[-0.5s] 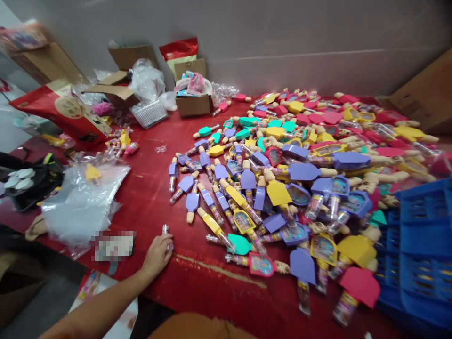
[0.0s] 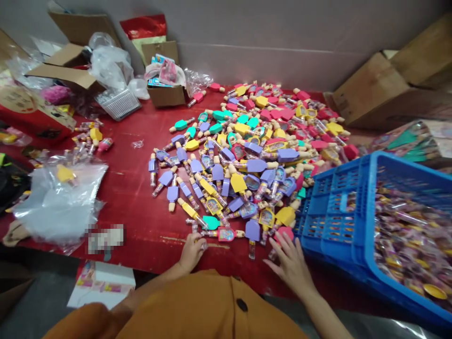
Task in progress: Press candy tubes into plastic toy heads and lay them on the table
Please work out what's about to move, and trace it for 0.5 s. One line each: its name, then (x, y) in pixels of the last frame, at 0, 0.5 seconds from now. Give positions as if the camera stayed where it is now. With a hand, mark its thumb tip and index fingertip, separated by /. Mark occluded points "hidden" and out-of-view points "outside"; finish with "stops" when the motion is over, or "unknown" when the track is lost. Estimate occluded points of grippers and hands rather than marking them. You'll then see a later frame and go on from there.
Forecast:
green shovel candy toy: (210, 222) (199, 206)
pink shovel candy toy with picture: (225, 234) (212, 216)
purple shovel candy toy: (252, 232) (236, 212)
pink shovel candy toy: (284, 236) (265, 212)
left hand: (201, 246)/(204, 243) (201, 209)/(200, 209)
right hand: (262, 253)/(268, 235) (235, 218)/(242, 201)

